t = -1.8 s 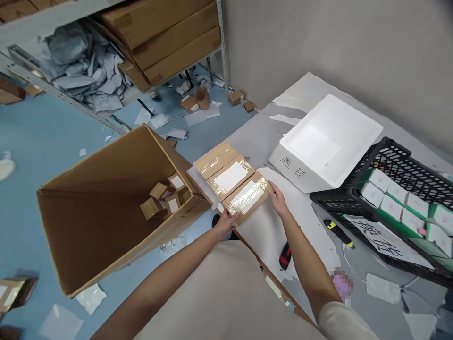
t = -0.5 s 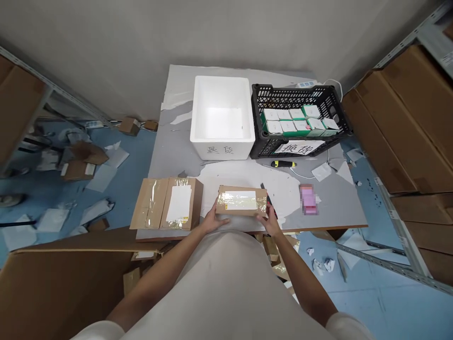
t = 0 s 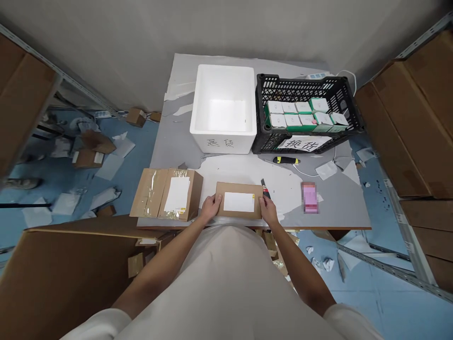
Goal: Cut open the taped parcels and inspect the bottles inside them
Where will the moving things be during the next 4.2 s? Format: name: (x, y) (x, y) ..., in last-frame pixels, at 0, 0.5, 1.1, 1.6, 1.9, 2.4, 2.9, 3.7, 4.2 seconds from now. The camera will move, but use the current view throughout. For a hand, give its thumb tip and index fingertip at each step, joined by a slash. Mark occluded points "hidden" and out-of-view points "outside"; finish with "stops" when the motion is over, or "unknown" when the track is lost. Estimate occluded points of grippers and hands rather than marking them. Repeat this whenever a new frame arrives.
small taped cardboard parcel: (239, 201) (238, 202) (242, 199) (243, 201) (243, 197) (240, 196) (240, 194) stops
left hand: (220, 196)/(220, 198) (219, 218)/(218, 204) (221, 202)/(221, 202) (220, 215)/(221, 202) (221, 207)/(221, 202) (216, 196)/(219, 199) (220, 211)/(220, 206) (221, 196)/(216, 194) (227, 206)/(236, 200)
right hand: (260, 198)/(259, 195) (257, 220)/(258, 205) (266, 200)/(262, 203) (261, 216)/(261, 204) (262, 208)/(259, 205) (263, 198)/(259, 202) (259, 213)/(258, 203) (264, 204)/(271, 194) unknown

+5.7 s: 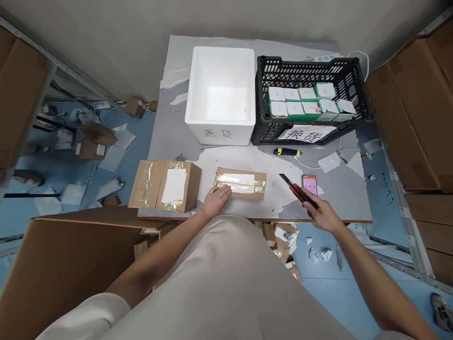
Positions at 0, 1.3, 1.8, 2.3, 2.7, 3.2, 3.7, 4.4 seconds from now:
red and black utility knife: (301, 195) (281, 214) (273, 207) (263, 199) (272, 199) (277, 185) (276, 196) (276, 205)
left hand: (228, 198)/(234, 191) (237, 198)/(237, 169) (233, 195)/(231, 182) (236, 180)/(230, 165) (234, 172)/(229, 165) (235, 189)/(232, 169) (241, 196)/(237, 170) unknown
right hand: (303, 203)/(298, 188) (285, 223)/(281, 210) unknown

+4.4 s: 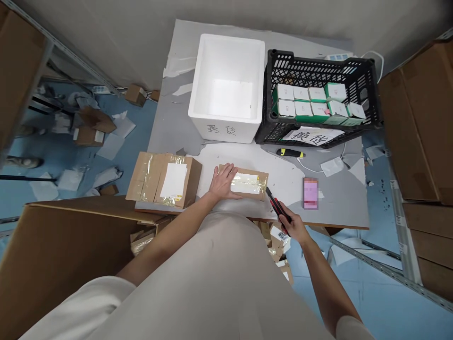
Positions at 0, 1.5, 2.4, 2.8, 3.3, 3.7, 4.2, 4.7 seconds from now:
small taped cardboard parcel: hidden (241, 188) (243, 180) stops
red and black utility knife: (278, 209) hidden (274, 180) (249, 177) (239, 177) (247, 180) (302, 195) (282, 195)

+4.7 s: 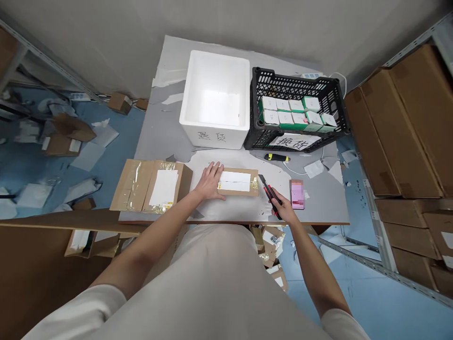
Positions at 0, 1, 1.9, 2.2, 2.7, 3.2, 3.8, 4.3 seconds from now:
red and black utility knife: (271, 196) (272, 206) (244, 203) (242, 212) (251, 185) (254, 201) (252, 200) (254, 211)
left hand: (226, 199)/(224, 166) (225, 192)/(224, 164) (223, 200)/(218, 186) (231, 167)/(227, 152) (217, 187)/(207, 177) (233, 202)/(230, 173) stops
right hand: (273, 199)/(272, 188) (277, 211)/(277, 200) (249, 203)/(248, 200) (251, 209)/(250, 207) (263, 188)/(263, 186) (262, 206)/(264, 196) (262, 206)/(261, 194) (263, 211)/(262, 199)

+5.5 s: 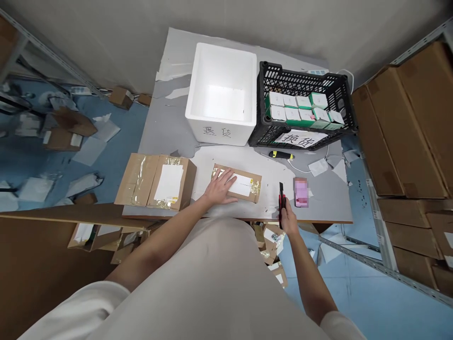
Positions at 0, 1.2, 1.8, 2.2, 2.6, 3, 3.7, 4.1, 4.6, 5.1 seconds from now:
small taped cardboard parcel: (236, 184) (236, 179) (237, 177) stops
red and black utility knife: (282, 204) (265, 200) stops
left hand: (237, 201)/(237, 179) (227, 196)/(233, 192) (216, 190)/(217, 165) (217, 189)/(217, 167) (219, 186)/(219, 169) (222, 180)/(221, 174) (227, 195)/(228, 161) (218, 177)/(218, 157) (223, 193)/(219, 161) (224, 195)/(219, 162)
right hand: (281, 206)/(284, 196) (247, 166)/(248, 165) (242, 192)/(242, 178) (248, 199)/(246, 188) (262, 193)/(255, 189) (256, 190)/(251, 189) (257, 195)/(262, 169) (256, 196)/(264, 170) (256, 189)/(257, 171) (250, 177)/(244, 172)

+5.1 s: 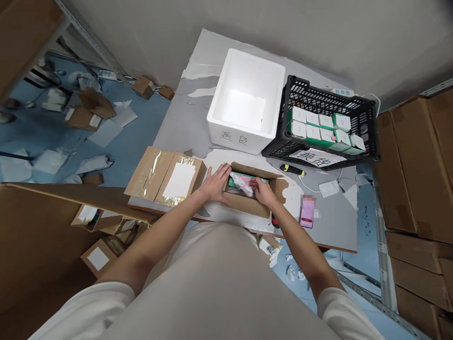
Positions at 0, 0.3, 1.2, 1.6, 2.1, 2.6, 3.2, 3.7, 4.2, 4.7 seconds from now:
small taped cardboard parcel: (251, 189) (250, 189) (249, 188) (250, 180) (254, 161) stops
green and white bottle box: (248, 184) (249, 183) (261, 187) (296, 211) (259, 235) (244, 226) (262, 221) (245, 215) (248, 214) (243, 218)
right hand: (260, 189)/(254, 182) (262, 183)/(260, 180) (258, 190)/(258, 178) (286, 193)/(294, 177) (255, 226)/(253, 214) (242, 225)/(253, 199) (261, 215)/(275, 195) (244, 216)/(244, 197) (253, 195)/(250, 192) (251, 207)/(239, 206)

